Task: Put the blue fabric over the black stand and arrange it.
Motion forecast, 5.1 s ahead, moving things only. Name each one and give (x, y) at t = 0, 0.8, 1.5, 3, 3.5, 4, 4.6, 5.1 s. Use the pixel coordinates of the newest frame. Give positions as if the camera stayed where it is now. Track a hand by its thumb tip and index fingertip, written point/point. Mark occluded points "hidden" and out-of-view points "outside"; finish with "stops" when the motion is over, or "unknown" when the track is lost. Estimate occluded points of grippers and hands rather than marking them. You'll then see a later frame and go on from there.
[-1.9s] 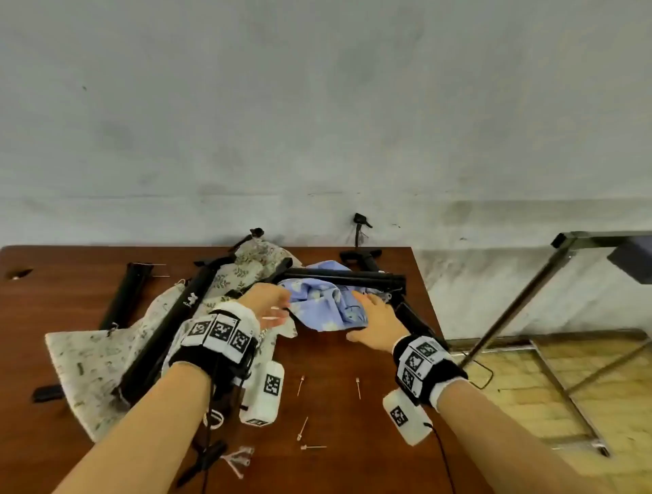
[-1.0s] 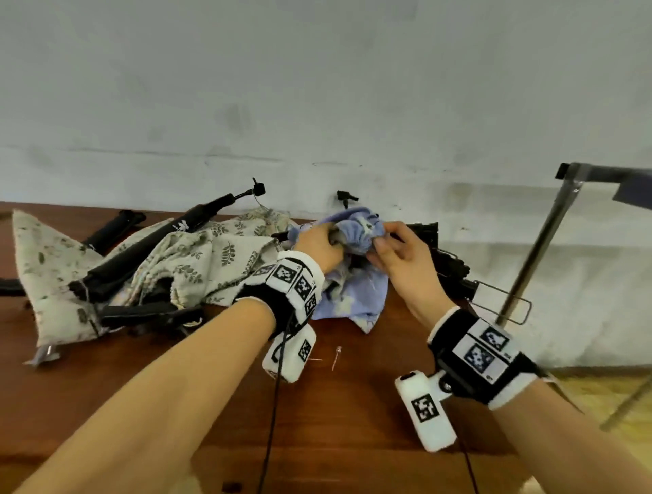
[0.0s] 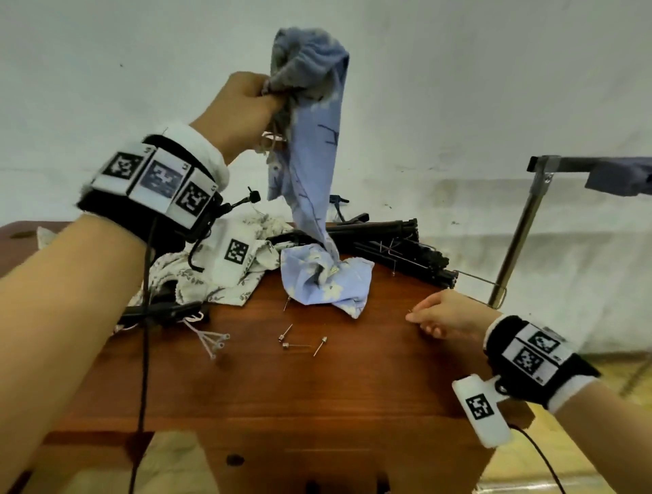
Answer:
blue floral drawstring bag: (308, 127) (393, 482) outside (365, 408) (295, 274) (292, 255) (396, 326) (432, 348)
metal inflation needle: (411, 316) (472, 240) (388, 366) hidden hidden hidden hidden hidden
left hand: (283, 106)/(292, 114) (396, 350)/(408, 366) (374, 437)/(407, 428) unknown
right hand: (407, 320)/(413, 320) (491, 263)/(466, 274) (398, 399)/(389, 415) (430, 370)/(401, 352) (385, 315)/(369, 292) (313, 207)/(338, 263) (483, 227)/(472, 240) (471, 272)/(486, 284)

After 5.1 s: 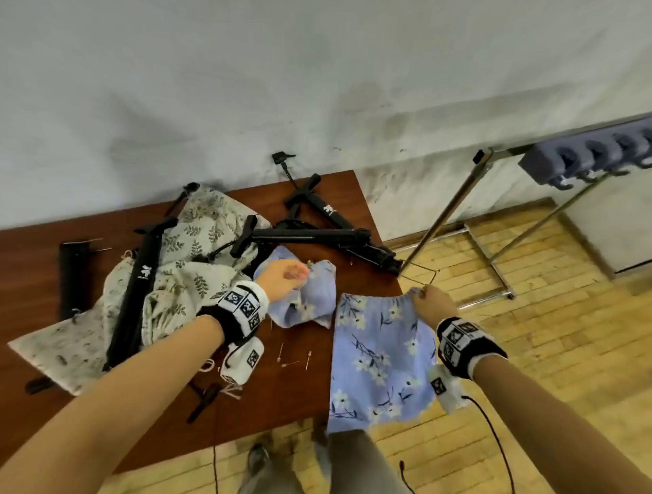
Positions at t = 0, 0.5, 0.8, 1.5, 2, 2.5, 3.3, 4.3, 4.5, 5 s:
blue floral drawstring bag: (381, 359) (298, 432) stops
blue floral drawstring bag: (304, 292) (300, 289) (300, 290) (304, 287) (274, 306) (263, 300) (231, 290) (265, 301) (287, 299) (287, 284)
left hand: (294, 279)/(304, 274) (279, 320)/(288, 286) (279, 314)/(282, 280) (274, 278)/(283, 277) (238, 251)/(258, 249) (223, 249)/(239, 246) (239, 243)/(239, 242) (200, 287)/(181, 285) (211, 313)/(210, 290) (218, 269)/(246, 249)
right hand: (410, 291)/(419, 303) (301, 349)/(318, 351) (303, 352)/(316, 356) (300, 325)/(305, 338) (296, 250)/(295, 259) (287, 227)/(288, 237) (242, 244)/(253, 257) (292, 305)/(291, 309) (291, 321)/(288, 328) (287, 309)/(316, 326)

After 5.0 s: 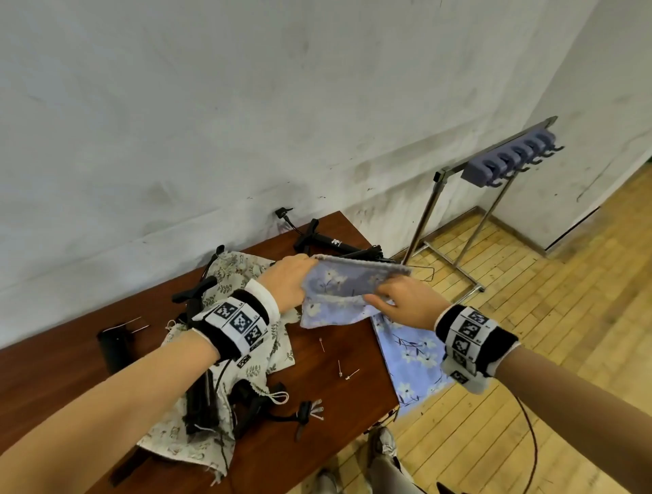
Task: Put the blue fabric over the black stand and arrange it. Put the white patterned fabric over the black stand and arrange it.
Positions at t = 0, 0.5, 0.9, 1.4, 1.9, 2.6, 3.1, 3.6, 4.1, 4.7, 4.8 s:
blue floral drawstring bag: (344, 291) (434, 295) (435, 348) (428, 329) stops
white leaf-print drawstring bag: (260, 359) (260, 359) (260, 359) (260, 359) (257, 341) (251, 331) (252, 299) (285, 322) (301, 323) (323, 298) (327, 297)
metal inflation needle: (339, 369) (339, 369) (339, 369) (339, 369) (339, 369) (340, 371) (317, 301) hidden hidden hidden hidden
left hand: (303, 285)/(316, 267) (367, 266)/(395, 272) (384, 310)/(394, 306) (255, 317)/(260, 317) (247, 387)/(251, 343) (214, 325)/(222, 308) (244, 274)/(252, 273) (282, 292)/(297, 265) (259, 265)/(273, 269) (290, 306)/(304, 252) (279, 315)/(304, 260)
right hand: (367, 296)/(386, 308) (501, 251)/(513, 261) (460, 285)/(457, 281) (365, 352)/(357, 343) (357, 376)/(357, 369) (345, 365)/(343, 362) (322, 302)/(320, 304) (308, 272)/(306, 276) (335, 285)/(324, 288) (363, 289)/(352, 283) (370, 284)/(363, 280)

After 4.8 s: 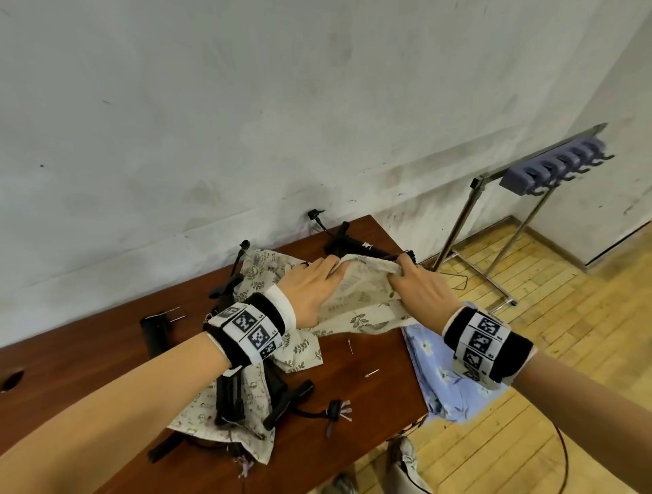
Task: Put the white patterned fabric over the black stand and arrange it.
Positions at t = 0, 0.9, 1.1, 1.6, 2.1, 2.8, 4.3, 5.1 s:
white leaf-print drawstring bag: (362, 298) (380, 333) (388, 328) (397, 329) (445, 324) (430, 348) (461, 357) (462, 353)
left hand: (317, 313)/(342, 261) (350, 323)/(386, 287) (355, 330)/(381, 278) (393, 336)/(416, 276) (426, 326)/(446, 274) (413, 373)/(408, 315) (421, 318)/(419, 317) (250, 338)/(255, 336)
right hand: (407, 288)/(400, 284) (410, 356)/(408, 355) (414, 332)/(420, 328) (409, 316)/(402, 326) (462, 307)/(456, 314) (446, 362)/(439, 360) (471, 285)/(479, 289) (392, 359)/(388, 361)

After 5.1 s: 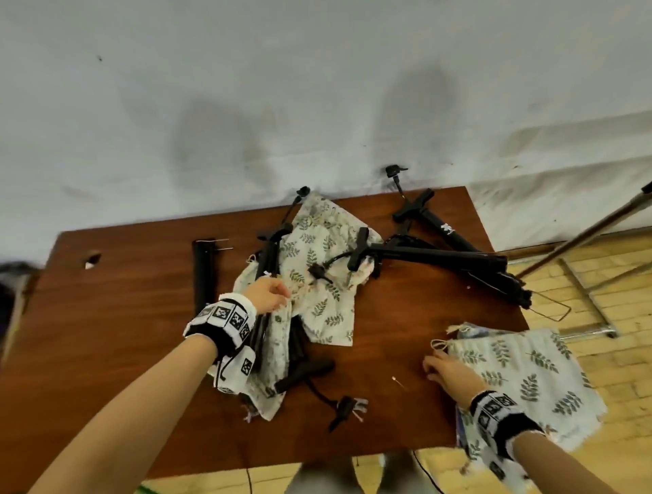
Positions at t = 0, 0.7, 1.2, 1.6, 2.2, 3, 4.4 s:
cream animal-print drawstring bag: (260, 362) (260, 362) (257, 343) (233, 254) (351, 313) (537, 405) (441, 362)
black hand pump with white logo: (265, 285) (259, 284) (244, 281) (231, 279) (258, 300) stops
left hand: (281, 300)/(286, 302) (281, 301)/(244, 277) (262, 291)/(244, 269) (240, 287)/(225, 262) (293, 259)/(301, 246) (447, 335)/(453, 320) (416, 378)/(452, 329)
right hand: (429, 373)/(423, 374) (339, 294)/(334, 305) (292, 288)/(302, 301) (296, 197)/(298, 199) (395, 263)/(387, 263) outside (463, 372)/(453, 357)

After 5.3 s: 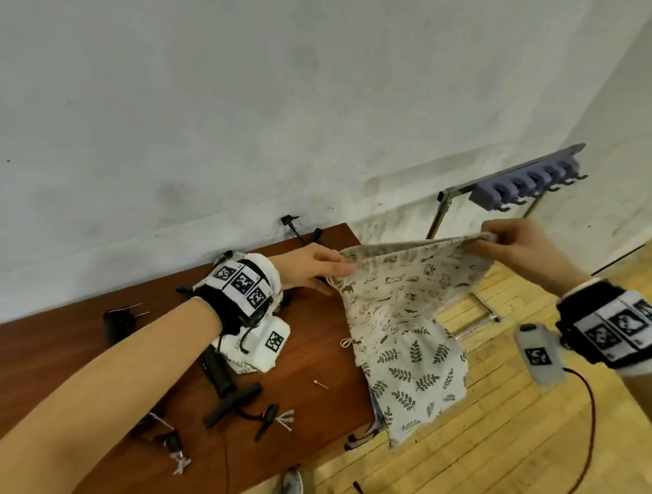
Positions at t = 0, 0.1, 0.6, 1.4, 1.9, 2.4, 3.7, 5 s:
cream animal-print drawstring bag: (407, 290) (429, 308) (416, 371) (414, 356) stops
white leaf-print drawstring bag: (239, 326) (239, 326) (239, 326) (239, 326) (239, 326) (231, 307) (300, 302) (341, 335)
black hand pump with white logo: (174, 332) (174, 332) (174, 332) (174, 332) (173, 320) (176, 346) stops
left hand: (353, 272)/(347, 285) (368, 294)/(365, 296) (361, 326)/(361, 320) (199, 313)/(209, 309) (216, 296)/(205, 287) (205, 293)/(205, 290) (278, 269)/(298, 260) (305, 337)/(300, 338)
right hand: (462, 244)/(478, 260) (477, 245)/(494, 258) (429, 295)/(433, 290) (312, 379)/(315, 369) (310, 361)/(310, 365) (293, 315)/(282, 311) (301, 247)/(288, 252) (358, 356)/(357, 349)

